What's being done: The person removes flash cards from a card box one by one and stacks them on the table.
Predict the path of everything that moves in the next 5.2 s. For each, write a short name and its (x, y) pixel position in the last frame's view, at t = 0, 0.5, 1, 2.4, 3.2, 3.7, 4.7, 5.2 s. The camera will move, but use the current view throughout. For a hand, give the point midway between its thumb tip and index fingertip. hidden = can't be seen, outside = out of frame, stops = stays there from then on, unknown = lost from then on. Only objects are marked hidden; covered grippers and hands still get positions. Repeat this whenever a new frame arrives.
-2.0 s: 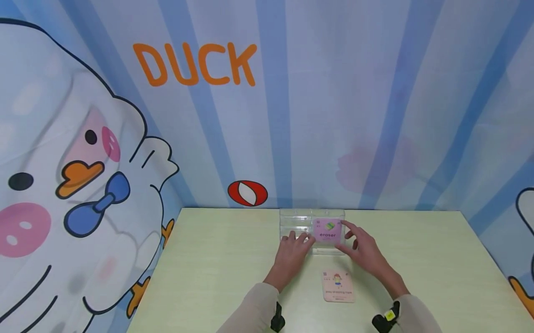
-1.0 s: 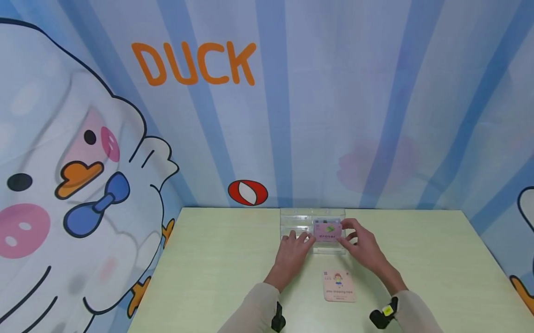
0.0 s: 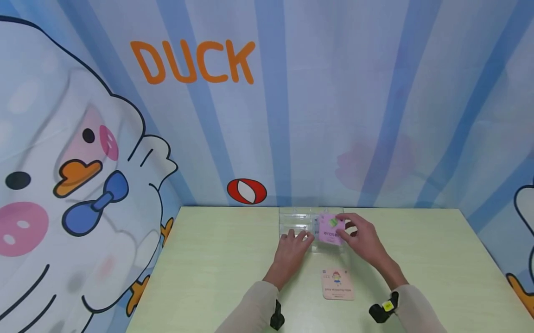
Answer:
purple eraser flash card: (331, 229) (337, 240) (337, 259) (338, 282) stops
right hand: (331, 220) (335, 229) (333, 245) (334, 264) (332, 269) (332, 269) (333, 266) (330, 244)

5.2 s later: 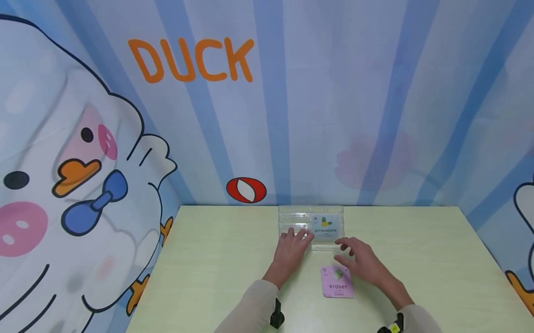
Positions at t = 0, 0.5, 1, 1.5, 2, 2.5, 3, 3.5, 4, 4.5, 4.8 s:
blue pineapple flash card: (325, 228) (325, 228) (325, 228) (324, 228) (324, 229) (324, 228) (325, 224) (335, 233) (338, 255) (339, 273) (338, 278)
right hand: (330, 243) (331, 221) (329, 220) (330, 220) (331, 221) (325, 223) (326, 217) (331, 222) (335, 241) (335, 256) (334, 261)

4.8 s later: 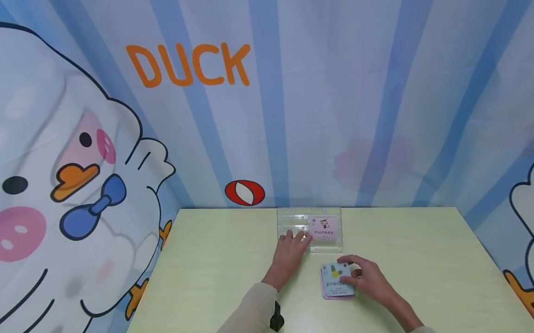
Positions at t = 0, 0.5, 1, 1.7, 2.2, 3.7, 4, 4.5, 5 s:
pink monkey flash card: (323, 229) (323, 229) (323, 229) (323, 229) (323, 229) (328, 226) (332, 226) (333, 242) (339, 272)
right hand: (333, 263) (332, 265) (331, 268) (331, 260) (329, 233) (326, 218) (329, 218) (331, 231) (335, 255)

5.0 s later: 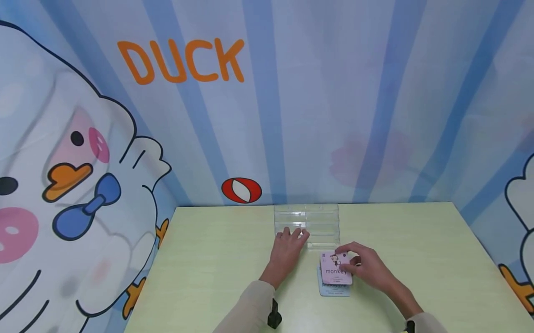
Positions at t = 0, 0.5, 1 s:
pink monkey flash card: (335, 268) (333, 278) (332, 280)
right hand: (332, 252) (330, 260) (328, 264)

